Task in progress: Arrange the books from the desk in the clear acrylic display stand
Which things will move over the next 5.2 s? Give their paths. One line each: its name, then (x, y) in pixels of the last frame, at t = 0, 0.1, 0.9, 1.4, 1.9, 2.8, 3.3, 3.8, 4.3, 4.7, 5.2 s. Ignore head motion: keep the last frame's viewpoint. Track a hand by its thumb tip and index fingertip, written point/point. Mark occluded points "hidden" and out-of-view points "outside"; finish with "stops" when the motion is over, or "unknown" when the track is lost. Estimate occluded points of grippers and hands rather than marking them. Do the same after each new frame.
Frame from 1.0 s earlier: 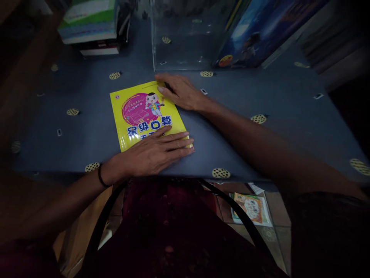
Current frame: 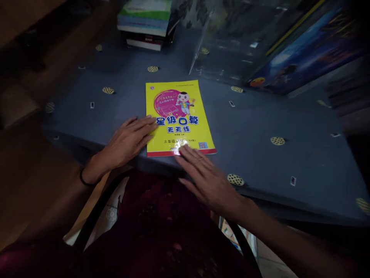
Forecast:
yellow math workbook: (177, 116) (177, 116) (165, 96) (165, 103) (160, 104) stops
left hand: (152, 136)/(160, 127) (155, 140)/(160, 127) (149, 129)/(150, 103) (157, 99)/(152, 85) (160, 93)/(158, 80) (182, 81)/(183, 74) (161, 71)/(162, 69) (185, 82)/(190, 78) (182, 94)/(191, 93) (173, 122)/(190, 118) (171, 120)/(182, 114)
right hand: (180, 177)/(170, 156) (196, 175)/(189, 151) (192, 144)/(184, 127) (189, 108)/(182, 100) (190, 109)/(181, 107) (192, 107)/(183, 111) (195, 98)/(184, 95) (200, 73)/(190, 68) (195, 78)/(186, 75) (195, 79)/(185, 76) (191, 82)/(184, 81)

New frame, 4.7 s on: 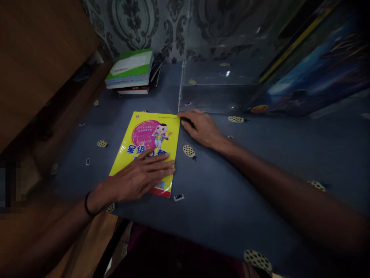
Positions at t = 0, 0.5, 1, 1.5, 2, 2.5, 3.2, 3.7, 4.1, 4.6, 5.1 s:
left hand: (160, 180)/(179, 172) (157, 179)/(170, 167) (145, 127)/(149, 119) (135, 117)/(143, 110) (126, 106)/(136, 104) (134, 116)/(140, 110) (170, 144)/(175, 129) (178, 139)/(184, 125) (170, 167)/(180, 149) (134, 148)/(137, 136) (133, 138)/(136, 130)
right hand: (182, 121)/(172, 117) (178, 125)/(172, 122) (176, 129)/(171, 123) (144, 149)/(141, 133) (123, 151)/(123, 136) (108, 216)/(101, 193) (125, 229)/(122, 211) (126, 227)/(125, 213) (124, 226)/(132, 223) (145, 159)/(144, 144) (154, 188)/(155, 152)

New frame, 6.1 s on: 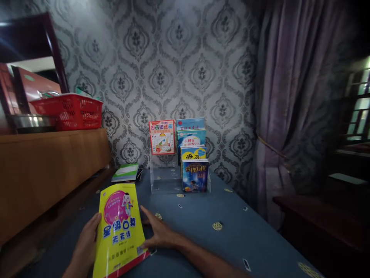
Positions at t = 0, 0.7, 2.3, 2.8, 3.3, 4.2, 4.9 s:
yellow math workbook: (120, 225) (143, 185) (164, 129) (163, 130) (164, 131) (165, 131) (164, 137)
left hand: (108, 215)/(106, 217) (130, 171)/(129, 172) (151, 127)/(150, 130) stops
right hand: (139, 256)/(140, 206) (158, 185)/(155, 187) (172, 132)/(171, 128) (173, 125)/(173, 120) (175, 120)/(175, 110) (176, 117)/(174, 114) (174, 122)/(172, 118)

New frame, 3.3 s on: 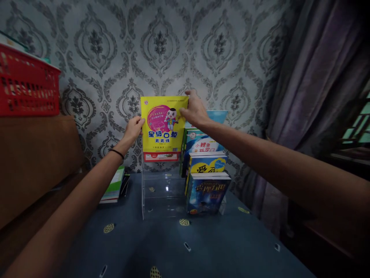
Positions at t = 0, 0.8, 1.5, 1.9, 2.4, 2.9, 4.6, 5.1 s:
yellow math workbook: (164, 127) (164, 128) (162, 135) stops
right hand: (181, 110)/(182, 94) (183, 105)/(180, 100) (178, 114)/(175, 108) (183, 114)/(177, 105) (193, 117)/(186, 113) (188, 119)/(183, 114) (182, 115)/(187, 117) unknown

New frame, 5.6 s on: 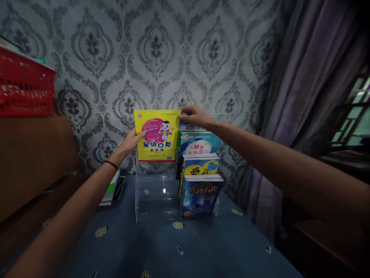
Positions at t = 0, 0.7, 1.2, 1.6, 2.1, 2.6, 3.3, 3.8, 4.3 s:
green and white booklet: (110, 188) (110, 188) (110, 188) (110, 188) (93, 187) (96, 187) (91, 194) (91, 215) (100, 241)
left hand: (148, 132)/(148, 130) (150, 131)/(148, 128) (148, 131)/(143, 127) (124, 163)/(123, 162) (101, 199)/(100, 188) (99, 199)/(102, 189) (94, 207)/(99, 205) (99, 231)/(109, 221) (110, 233)/(114, 224)

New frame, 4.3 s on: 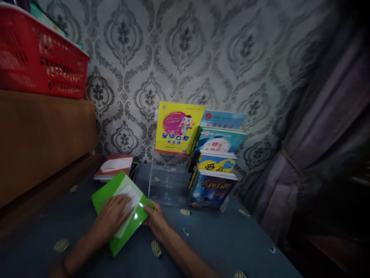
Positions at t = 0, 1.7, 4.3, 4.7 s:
green and white booklet: (123, 209) (144, 241) hidden (131, 250)
left hand: (128, 206)/(130, 200) (124, 223)/(128, 216) unknown
right hand: (141, 204)/(141, 202) (117, 227)/(121, 207) unknown

